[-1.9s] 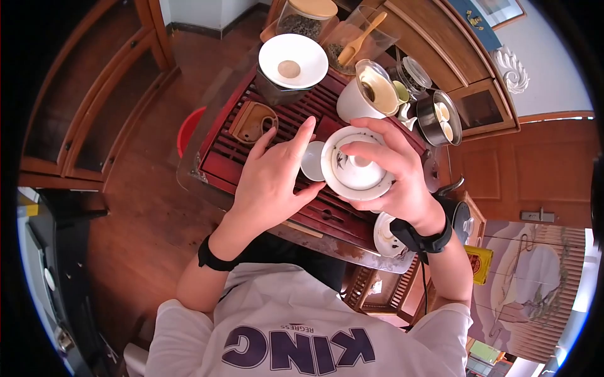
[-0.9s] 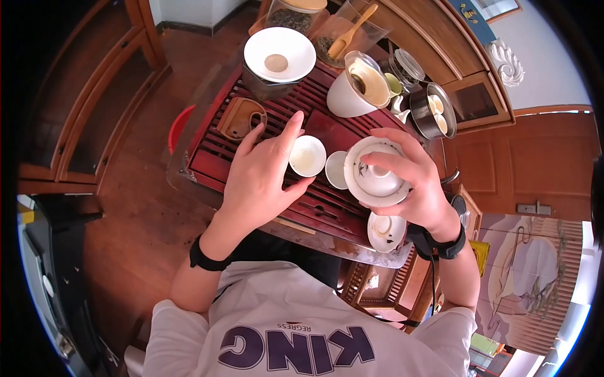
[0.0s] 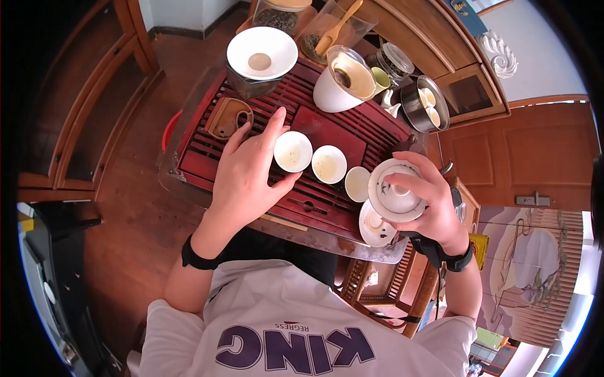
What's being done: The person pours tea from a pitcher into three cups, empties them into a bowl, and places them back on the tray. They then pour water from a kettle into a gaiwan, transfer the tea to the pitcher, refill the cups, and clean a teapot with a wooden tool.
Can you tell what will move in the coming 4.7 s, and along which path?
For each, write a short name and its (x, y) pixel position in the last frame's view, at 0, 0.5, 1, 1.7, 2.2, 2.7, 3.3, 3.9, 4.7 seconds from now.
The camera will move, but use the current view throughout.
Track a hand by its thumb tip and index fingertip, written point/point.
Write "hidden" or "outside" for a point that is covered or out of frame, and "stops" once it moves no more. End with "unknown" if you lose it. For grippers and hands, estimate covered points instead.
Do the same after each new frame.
white lidded porcelain gaiwan: (398, 191) (353, 160) (339, 153) (380, 178) (396, 191) (380, 180) (335, 155) (350, 152) (397, 185)
left hand: (293, 169)/(284, 106) (294, 170)/(282, 104) (294, 172)/(280, 104) (290, 170)/(287, 110) (290, 168)/(285, 109) (291, 171)/(287, 111) (294, 171)/(286, 123) (291, 174)/(290, 130) (292, 171)/(289, 129)
right hand: (391, 222)/(387, 182) (348, 194)/(337, 145) (342, 188)/(318, 142) (376, 207)/(366, 167) (392, 221)/(384, 182) (379, 212)/(366, 171) (344, 185)/(311, 146) (361, 183)/(329, 143) (402, 216)/(380, 178)

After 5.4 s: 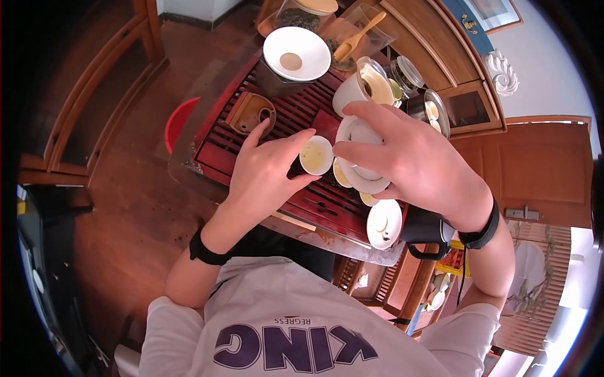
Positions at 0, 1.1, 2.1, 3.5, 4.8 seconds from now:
white lidded porcelain gaiwan: (364, 155) (404, 176) (358, 145) (397, 179) (409, 183)
right hand: (381, 183)/(347, 151) (413, 198)/(394, 172) (380, 167)/(355, 147) (411, 200)/(393, 179) (426, 206)/(404, 181)

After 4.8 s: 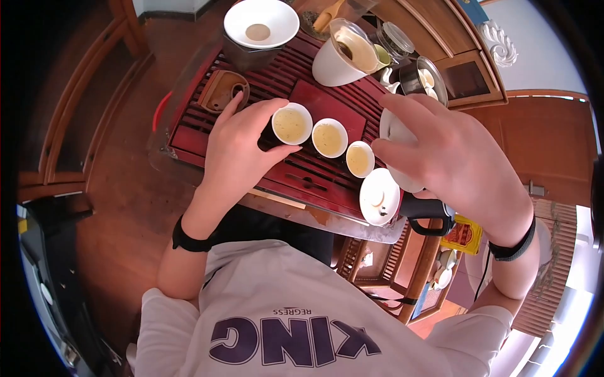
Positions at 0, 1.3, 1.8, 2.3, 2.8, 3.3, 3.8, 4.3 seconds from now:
white lidded porcelain gaiwan: (400, 149) (424, 209) (396, 201) stops
left hand: (289, 145)/(287, 104) (289, 142)/(288, 105) (275, 138)/(277, 100) (282, 139)/(278, 101) (281, 139)/(276, 102) (282, 141)/(279, 95) (284, 143)/(279, 96) (285, 142)/(275, 90)
right hand: (422, 174)/(393, 145) (398, 214)/(434, 198) (368, 210)/(404, 191) (359, 208)/(398, 187) (367, 226)/(429, 203) (354, 222)/(426, 213) (356, 219)/(422, 215) (358, 216)/(420, 212)

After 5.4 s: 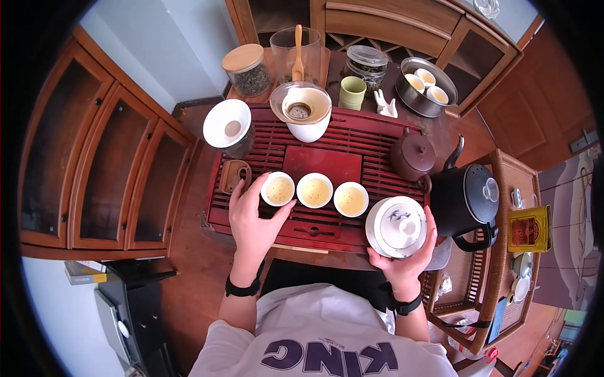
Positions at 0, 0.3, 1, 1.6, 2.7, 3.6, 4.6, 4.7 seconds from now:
white lidded porcelain gaiwan: (399, 226) (399, 226) (399, 226) (399, 226) (397, 217) (405, 191) stops
right hand: (365, 250)/(437, 227) (366, 248)/(435, 225) (366, 247)/(436, 228) (380, 265)/(446, 206) (388, 244)/(386, 190) (340, 242)/(350, 157) (319, 210)/(314, 183) (320, 210)/(314, 183)

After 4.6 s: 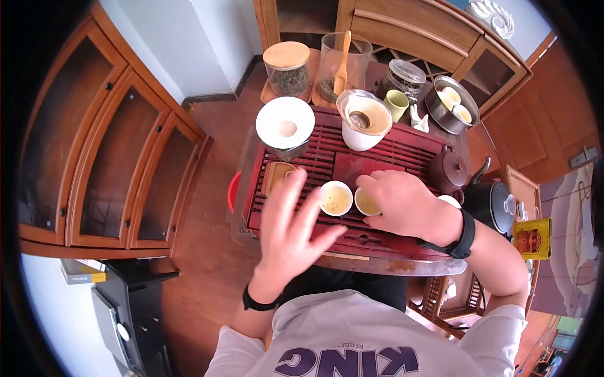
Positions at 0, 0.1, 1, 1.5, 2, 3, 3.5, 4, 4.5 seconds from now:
small white teacup: (369, 201) (368, 200) (366, 201) (366, 199) (373, 192) (330, 134) (329, 131) (320, 120) (308, 124)
glass pitcher with white strainer: (285, 124) (285, 124) (287, 128) (295, 131) (310, 143) (302, 143) stops
left hand: (335, 226)/(317, 184) (313, 194)/(275, 146) (298, 145)/(278, 96) (306, 151)/(290, 102) (320, 171)/(307, 107) (317, 170)/(299, 119) stops
right hand: (372, 219)/(368, 192) (372, 218)/(369, 193) (371, 220)/(356, 174) (373, 216)/(367, 190) (379, 209)/(369, 184) (334, 157)/(312, 121) (331, 152)/(313, 118) (319, 144)/(305, 107) (318, 140)/(294, 106)

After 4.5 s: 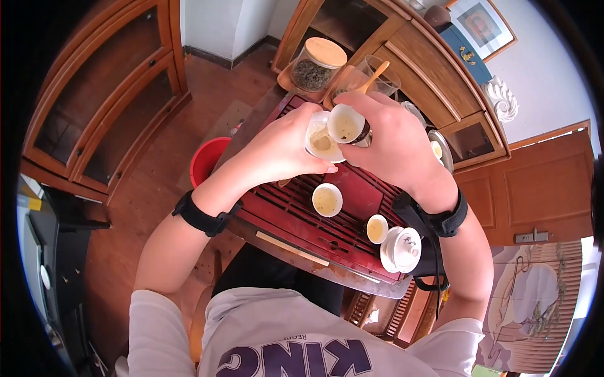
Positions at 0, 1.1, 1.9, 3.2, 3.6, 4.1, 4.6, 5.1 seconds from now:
small white teacup: (347, 125) (372, 127) (373, 212) (358, 213) stops
right hand: (348, 143)/(343, 105) (374, 142)/(367, 103) (367, 225)/(368, 194) (342, 234)/(349, 176) (331, 231)/(335, 179) (331, 220)/(331, 184) (331, 220)/(332, 187) (338, 226)/(344, 177)

